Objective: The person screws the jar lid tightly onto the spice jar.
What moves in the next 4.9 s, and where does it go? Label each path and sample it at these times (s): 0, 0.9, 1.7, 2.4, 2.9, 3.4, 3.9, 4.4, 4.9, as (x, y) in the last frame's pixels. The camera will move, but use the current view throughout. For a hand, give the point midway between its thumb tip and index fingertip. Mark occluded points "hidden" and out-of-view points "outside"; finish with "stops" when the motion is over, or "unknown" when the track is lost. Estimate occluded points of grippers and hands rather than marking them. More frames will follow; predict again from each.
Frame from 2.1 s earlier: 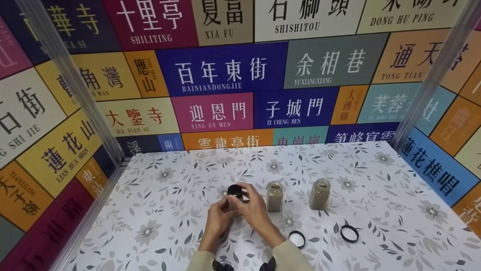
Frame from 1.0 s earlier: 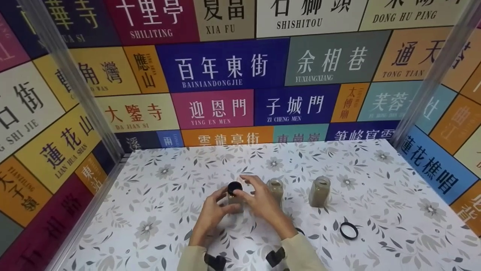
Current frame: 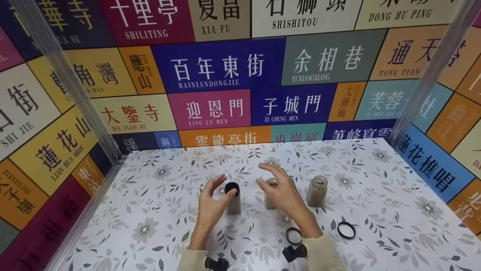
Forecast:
black jar lid: (294, 236) (294, 236) (294, 236) (294, 236) (294, 236) (293, 235) (295, 226) (293, 216) (290, 202)
left hand: (235, 179) (262, 182) (271, 188) stops
right hand: (263, 169) (287, 174) (293, 193) (295, 225) (297, 232) (295, 234) (296, 225) (294, 211) (290, 198)

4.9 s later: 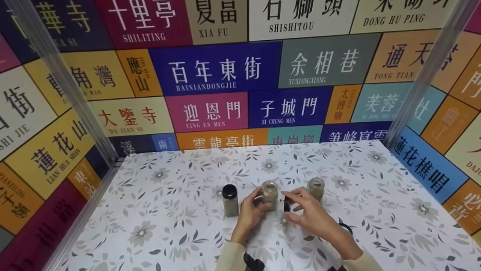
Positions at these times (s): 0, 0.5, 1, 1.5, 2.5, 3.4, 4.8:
black jar lid: (287, 204) (281, 181) (276, 177) (276, 177) (271, 182) stops
right hand: (287, 200) (284, 178) (277, 173) (278, 172) (274, 178) (273, 182) (273, 184)

